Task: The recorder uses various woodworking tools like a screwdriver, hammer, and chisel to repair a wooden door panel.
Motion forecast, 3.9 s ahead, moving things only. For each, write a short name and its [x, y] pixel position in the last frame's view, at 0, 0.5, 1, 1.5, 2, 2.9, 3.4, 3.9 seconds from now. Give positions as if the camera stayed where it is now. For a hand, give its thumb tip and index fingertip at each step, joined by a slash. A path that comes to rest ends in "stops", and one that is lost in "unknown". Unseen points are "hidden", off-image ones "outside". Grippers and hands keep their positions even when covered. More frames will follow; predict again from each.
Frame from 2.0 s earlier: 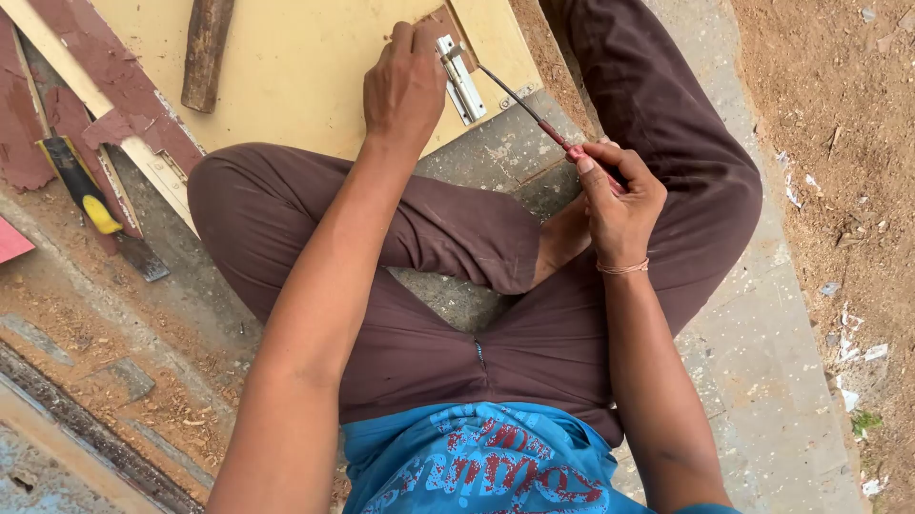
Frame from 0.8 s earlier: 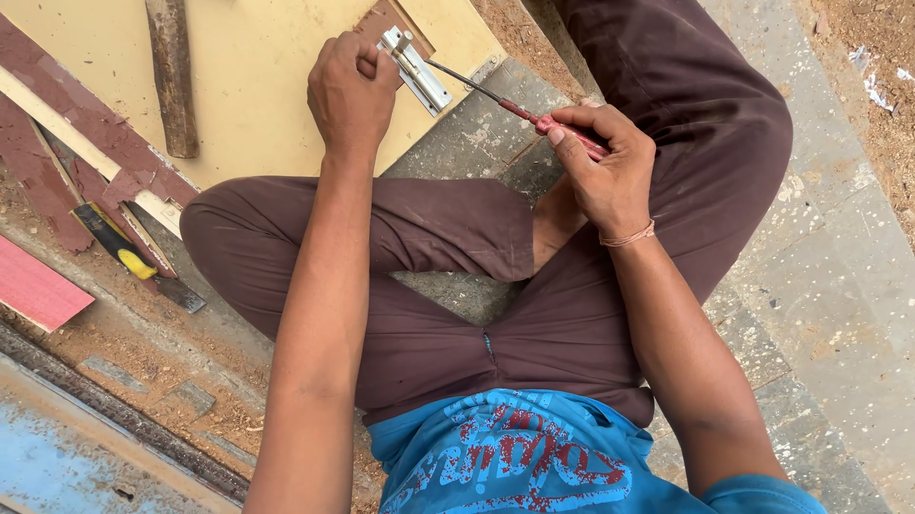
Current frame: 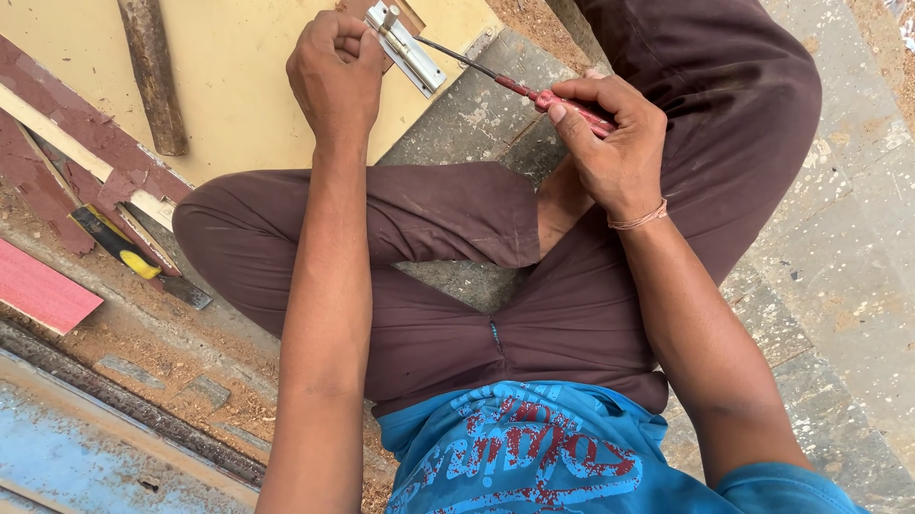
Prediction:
red-handled screwdriver: [520, 89] [523, 91] [530, 93] [526, 97] [511, 103] [516, 110] [510, 119] [490, 142]
small metal screw: hidden hidden hidden [360, 29] [197, 175] hidden hidden hidden
left hand: [365, 34]/[362, 35] [370, 34]/[371, 40] [374, 37]/[375, 35] [344, 24]/[350, 30] [183, 173]/[180, 163] [409, 73]/[376, 55] unknown
right hand: [549, 107]/[555, 94] [550, 108]/[556, 95] [556, 109]/[561, 95] [555, 113]/[560, 98] [543, 117]/[546, 104] [556, 121]/[560, 108] [543, 132]/[551, 119] [528, 152]/[534, 139]

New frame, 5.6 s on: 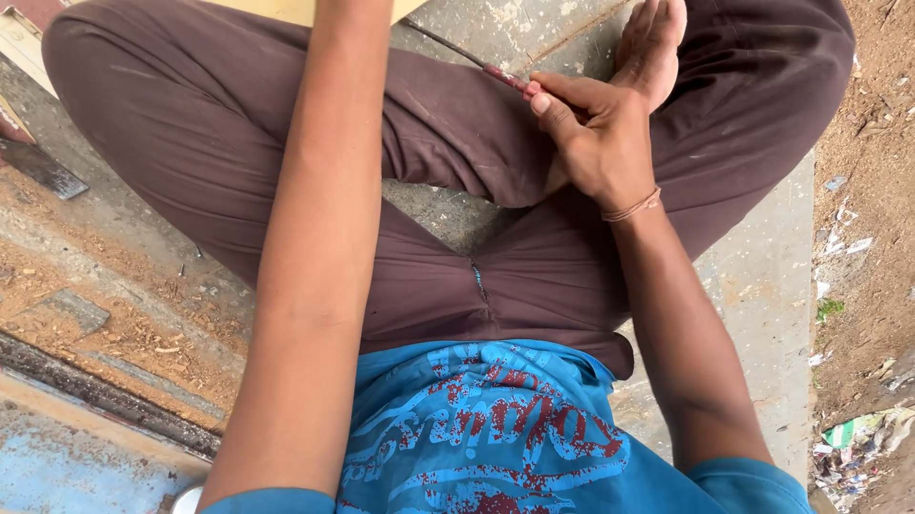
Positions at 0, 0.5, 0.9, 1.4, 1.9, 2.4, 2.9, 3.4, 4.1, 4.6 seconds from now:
red-handled screwdriver: [503, 77] [697, 66] [741, 178] [471, 480] stops
silver tower bolt latch: hidden hidden hidden outside [539, 129] [460, 202] [435, 168] [449, 150] [460, 133] [445, 129]
right hand: [553, 96]/[553, 75] [660, 107]/[648, 96] [635, 120]/[631, 103] [531, 156]/[556, 78] [574, 105]/[549, 78] [495, 166]/[515, 112] [441, 184]/[445, 150] [466, 160]/[476, 125] [464, 160]/[475, 142] [451, 185]/[460, 160]

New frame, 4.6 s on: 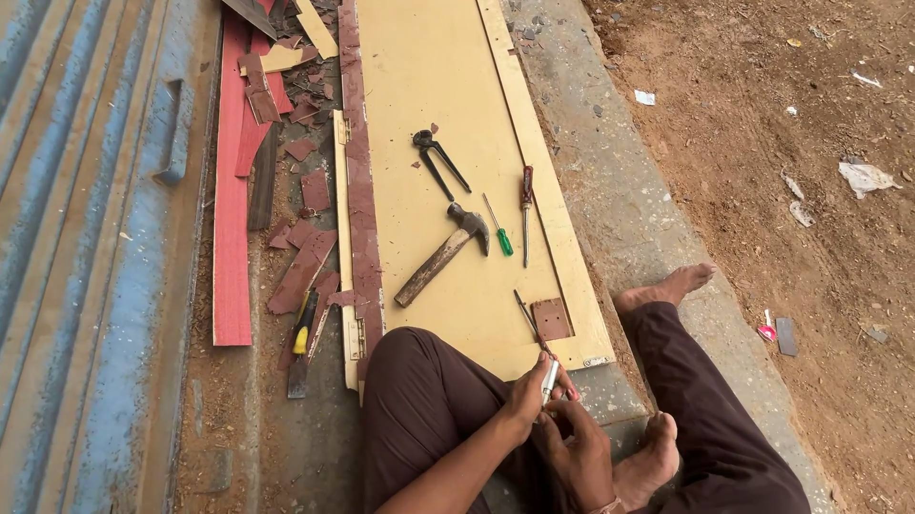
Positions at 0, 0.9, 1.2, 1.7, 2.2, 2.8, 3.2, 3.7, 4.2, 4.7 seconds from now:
red-handled screwdriver: [546, 347] [546, 347] [546, 347] [546, 347] [540, 346] [548, 339] [310, 334] [325, 379] [353, 403] [353, 403]
silver tower bolt latch: [549, 383] [816, 502] [594, 438] [355, 496] [354, 485] [353, 473] stops
claw hammer with wooden handle: [443, 254] [443, 254] [443, 254] [443, 254] [443, 254] [443, 254] [443, 254] [432, 266] [567, 323] [661, 384]
yellow and black chisel: [302, 341] [302, 341] [302, 341] [302, 341] [302, 341] [302, 341] [302, 341] [309, 351] [271, 311] [498, 309]
left hand: [541, 350]/[567, 388] [534, 317]/[550, 318] [578, 425]/[599, 424] [354, 504]/[336, 487] [375, 436]/[374, 424] [557, 363]/[566, 360] [323, 372]/[314, 355] [331, 375]/[300, 359] [285, 322]/[267, 322] [505, 297]/[485, 298]
right hand: [544, 418]/[552, 407] outside outside/[646, 507] [601, 418]/[601, 409] [582, 397]/[592, 389] [590, 388]/[586, 380] [518, 300]/[518, 293] [413, 279]/[424, 277] [573, 386]/[575, 336] [654, 434]/[647, 403]

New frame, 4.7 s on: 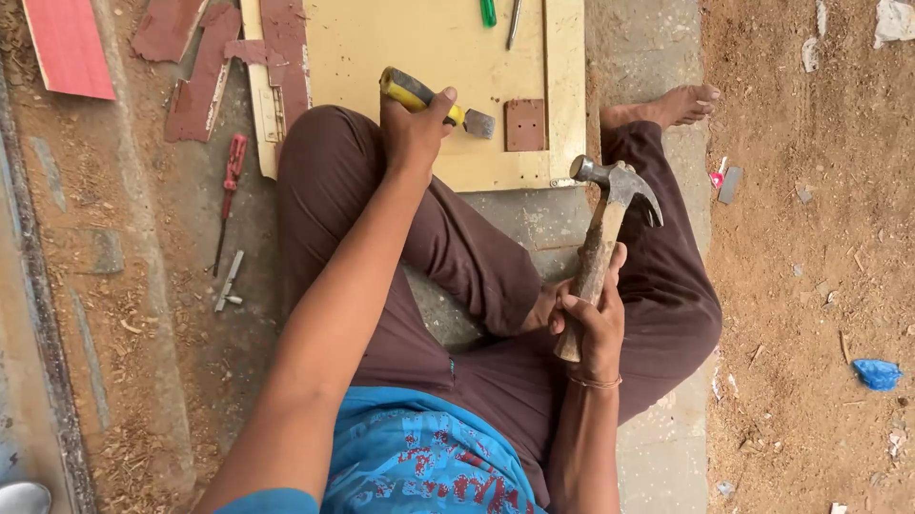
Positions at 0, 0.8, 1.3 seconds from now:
claw hammer with wooden handle: [600, 250] [686, 146] hidden
yellow and black chisel: [435, 104] [473, 112] [497, 116]
left hand: [449, 88]/[422, 81] [457, 100]/[437, 95] [475, 102]/[461, 102]
right hand: [569, 295]/[575, 258] [561, 197]/[599, 135] outside

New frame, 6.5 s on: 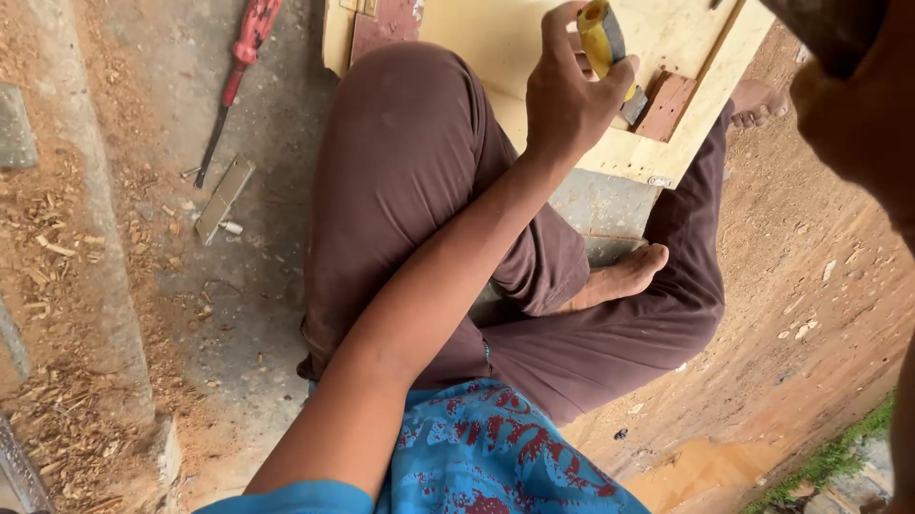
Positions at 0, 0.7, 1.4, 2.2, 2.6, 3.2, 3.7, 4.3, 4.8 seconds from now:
claw hammer with wooden handle: [836, 31] [695, 255] [691, 260] [668, 251] [666, 247] [676, 237] outside hidden hidden
yellow and black chisel: [612, 60] [569, 78] [572, 52] [648, 80] [603, 54] [600, 49] [586, 39] [597, 13] [595, 15]
left hand: [625, 69]/[581, 15] [543, 38]/[542, 29] [526, 36]/[526, 17] [628, 93]/[644, 51] [582, 62]/[594, 23] [584, 61]/[594, 33] [577, 131]/[614, 38] [582, 122]/[635, 26] [584, 116]/[641, 33]
right hand: [842, 111]/[836, 72] [660, 306]/[674, 302] [645, 305]/[656, 301] [631, 300]/[640, 293] [629, 295]/[636, 282] [635, 288]/[642, 283] [842, 61]/[882, 59] outside unknown

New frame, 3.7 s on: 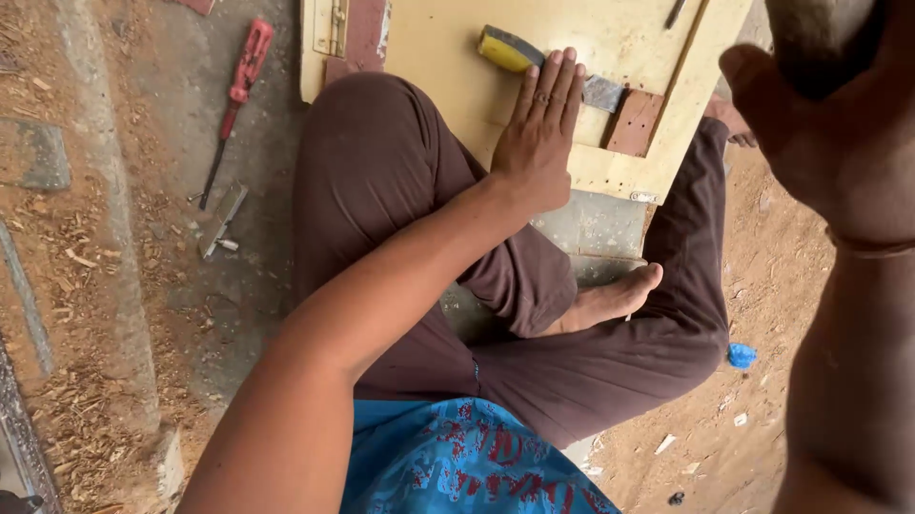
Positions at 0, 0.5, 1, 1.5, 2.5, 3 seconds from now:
claw hammer with wooden handle: [822, 40] hidden hidden hidden [678, 242] [671, 241]
yellow and black chisel: [546, 67] [559, 43] [560, 45] [556, 72] [535, 78] [524, 82]
left hand: [551, 152]/[571, 64] [559, 143]/[593, 51] [562, 137]/[602, 55] [556, 155]/[597, 65] [580, 83]/[593, 73] [503, 100]/[503, 58]
right hand: [733, 63]/[777, 55] outside unknown

